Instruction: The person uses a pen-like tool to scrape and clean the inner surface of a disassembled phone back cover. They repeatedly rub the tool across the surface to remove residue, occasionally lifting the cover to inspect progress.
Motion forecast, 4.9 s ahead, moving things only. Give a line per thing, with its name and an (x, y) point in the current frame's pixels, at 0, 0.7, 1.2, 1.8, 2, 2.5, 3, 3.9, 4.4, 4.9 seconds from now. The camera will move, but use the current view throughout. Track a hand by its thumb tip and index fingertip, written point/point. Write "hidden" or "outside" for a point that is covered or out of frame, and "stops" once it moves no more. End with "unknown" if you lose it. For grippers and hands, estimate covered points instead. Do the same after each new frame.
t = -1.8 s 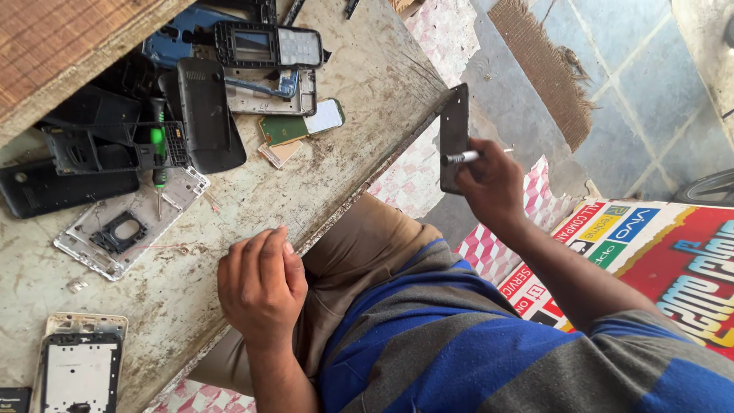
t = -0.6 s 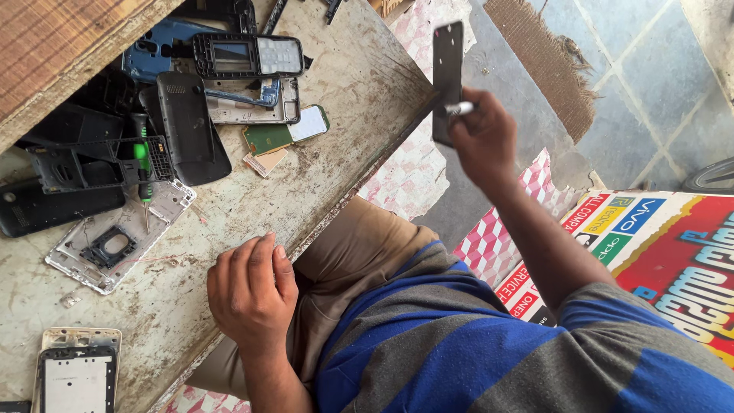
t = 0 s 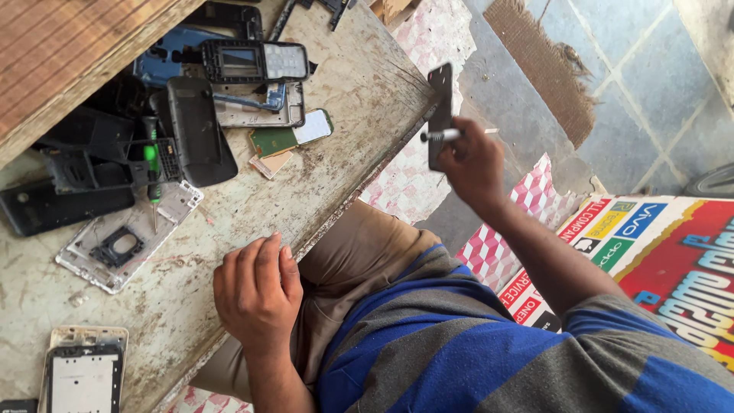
black-rimmed gray phone cover: (439, 115) (439, 105) (489, 53) (210, 284) (222, 294) (236, 292) (203, 303) (191, 300) (190, 298) (198, 294)
white and black precision screwdriver: (452, 134) (444, 126) (514, 76) (281, 246) (274, 242) (297, 261) (299, 222) (232, 287) (232, 283) (237, 277)
left hand: (282, 242)/(273, 234) (284, 246)/(274, 239) (288, 246)/(279, 240) (165, 360)/(181, 303) (172, 354)/(175, 319) (199, 364)/(208, 263) (151, 363)/(178, 272) (152, 351)/(186, 263) (147, 352)/(189, 260) (153, 343)/(199, 258)
right hand: (446, 146)/(452, 123) (440, 137)/(447, 114) (509, 85)/(519, 57) (283, 265)/(259, 244) (270, 263)/(250, 243) (304, 263)/(275, 261) (276, 239)/(264, 211) (213, 287)/(195, 287) (214, 285)/(192, 287) (219, 278)/(195, 283)

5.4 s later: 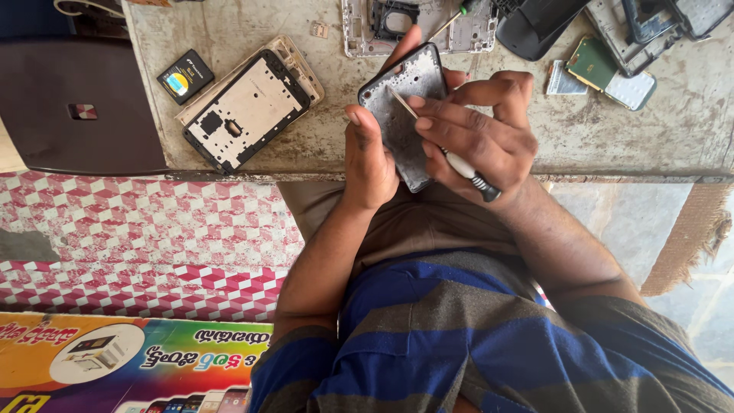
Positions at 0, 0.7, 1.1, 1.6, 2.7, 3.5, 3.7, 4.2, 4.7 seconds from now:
white and black precision screwdriver: (451, 154) (442, 168) (449, 167) (446, 165) (470, 153) (465, 151) (465, 153) (465, 160) (457, 157)
left hand: (340, 115)/(413, 48) (332, 131)/(415, 46) (330, 135)/(411, 46) (328, 135)/(407, 46) (332, 136)/(413, 48) (344, 141)/(409, 56) (343, 146)/(412, 59) stops
right hand: (414, 138)/(419, 131) (405, 149)/(412, 142) (409, 146)/(415, 138) (419, 145)/(422, 131) (436, 140)/(432, 130) (435, 138)/(432, 129) (432, 141)/(434, 131) stops

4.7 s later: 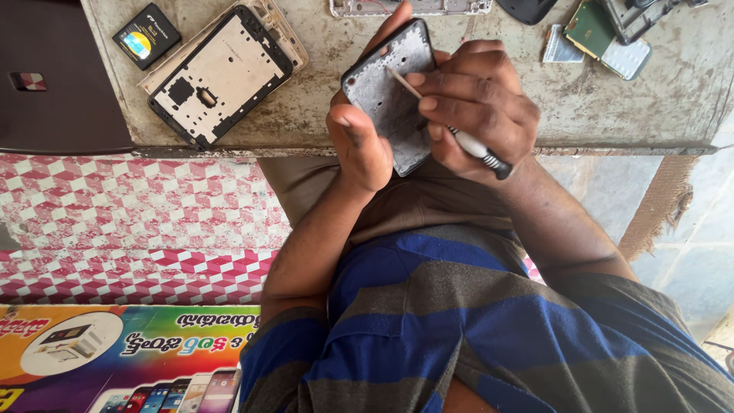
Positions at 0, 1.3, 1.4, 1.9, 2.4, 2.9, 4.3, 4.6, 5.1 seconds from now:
white and black precision screwdriver: (455, 132) (456, 130) (457, 129) (459, 127) (460, 130) (457, 132) (441, 147) (442, 143) (445, 141)
left hand: (331, 122)/(400, 25) (338, 98)/(403, 31) (337, 96)/(404, 32) (339, 94)/(405, 30) (337, 98)/(401, 31) (331, 93)/(399, 23) (316, 118)/(412, 30) (318, 115)/(412, 27) (325, 118)/(412, 26)
right hand: (428, 119)/(429, 107) (428, 115)/(427, 105) (428, 113)/(427, 103) (430, 111)/(429, 101) (432, 115)/(430, 106) (429, 113)/(429, 103) (404, 122)/(407, 119) (409, 124)/(406, 114) (413, 124)/(410, 112)

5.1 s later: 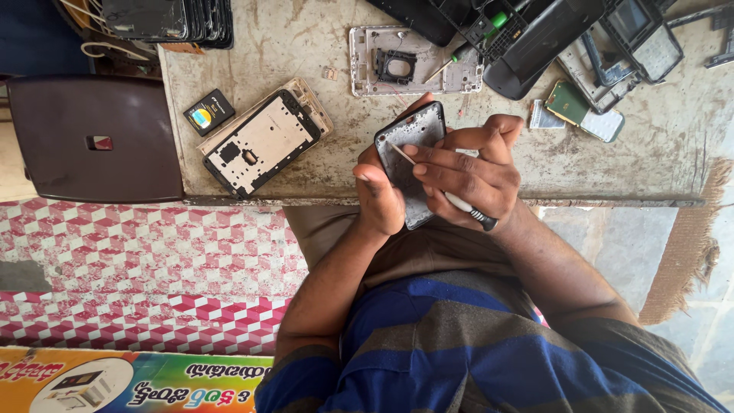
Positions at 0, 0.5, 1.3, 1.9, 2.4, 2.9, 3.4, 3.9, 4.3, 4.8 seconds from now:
black-rimmed gray phone cover: (409, 163) (406, 162) (407, 166) (406, 164) (405, 162) (387, 150) (372, 168) (390, 175) (411, 149) (397, 150)
white and black precision screwdriver: (448, 193) (446, 198) (449, 196) (450, 190) (448, 189) (436, 222) (434, 230) (455, 195) (441, 144) (460, 143)
left hand: (352, 175)/(421, 103) (353, 175)/(419, 105) (357, 175)/(421, 104) (350, 171)/(422, 102) (345, 165)/(412, 101) (323, 133)/(360, 92) (306, 144)/(332, 96) (321, 127)/(377, 101) (406, 205)/(408, 103) (380, 159)/(388, 137)
right hand: (422, 179)/(420, 170) (423, 180)/(421, 171) (422, 184)/(419, 173) (422, 178)/(420, 172) (419, 172)/(417, 169) (414, 206)/(406, 196) (417, 234)/(401, 223) (415, 184)/(418, 175) (426, 124)/(431, 98) (438, 119)/(440, 99)

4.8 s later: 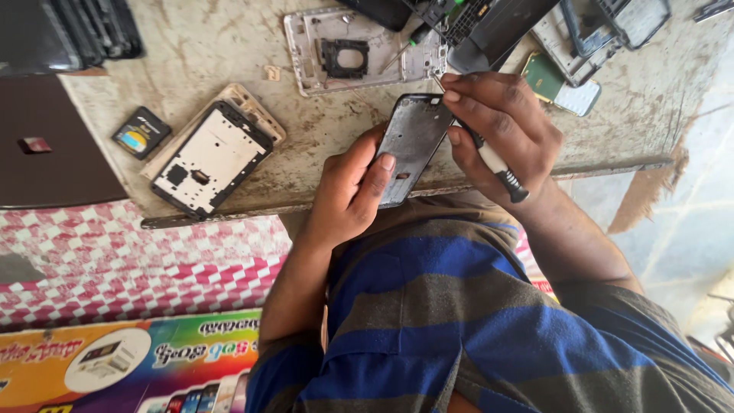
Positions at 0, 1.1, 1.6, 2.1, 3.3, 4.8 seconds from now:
black-rimmed gray phone cover: (408, 149) (428, 149) (438, 136) (428, 131) (420, 148) (416, 147)
white and black precision screwdriver: (483, 147) (530, 115) (499, 168) (494, 156) (466, 180) (466, 180)
left hand: (389, 156)/(395, 124) (415, 162)/(401, 108) (433, 175)/(424, 103) (421, 173)/(413, 103) (426, 183)/(410, 117) (427, 178)/(406, 119)
right hand: (456, 116)/(458, 95) (514, 165)/(528, 80) (465, 147)/(475, 141) (456, 136)/(465, 130) (433, 167)/(437, 154) (431, 154)/(433, 151)

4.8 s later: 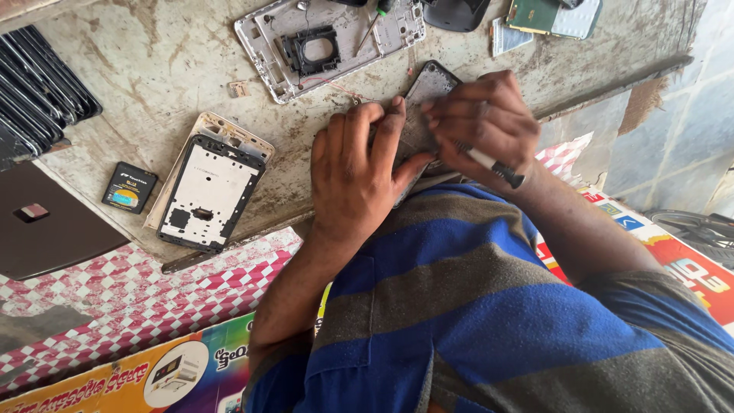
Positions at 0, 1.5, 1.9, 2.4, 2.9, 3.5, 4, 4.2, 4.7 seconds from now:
white and black precision screwdriver: (473, 153) (475, 150) (475, 148) (473, 150) (467, 163) (463, 166) (474, 155) (472, 154) (468, 163)
right hand: (430, 133)/(432, 130) (437, 130)/(440, 121) (438, 128)/(441, 118) (430, 132)/(433, 127) (425, 140)/(431, 135) (429, 144)/(428, 133) (428, 147)/(429, 141) (432, 147)/(431, 139) (419, 158)/(431, 149)

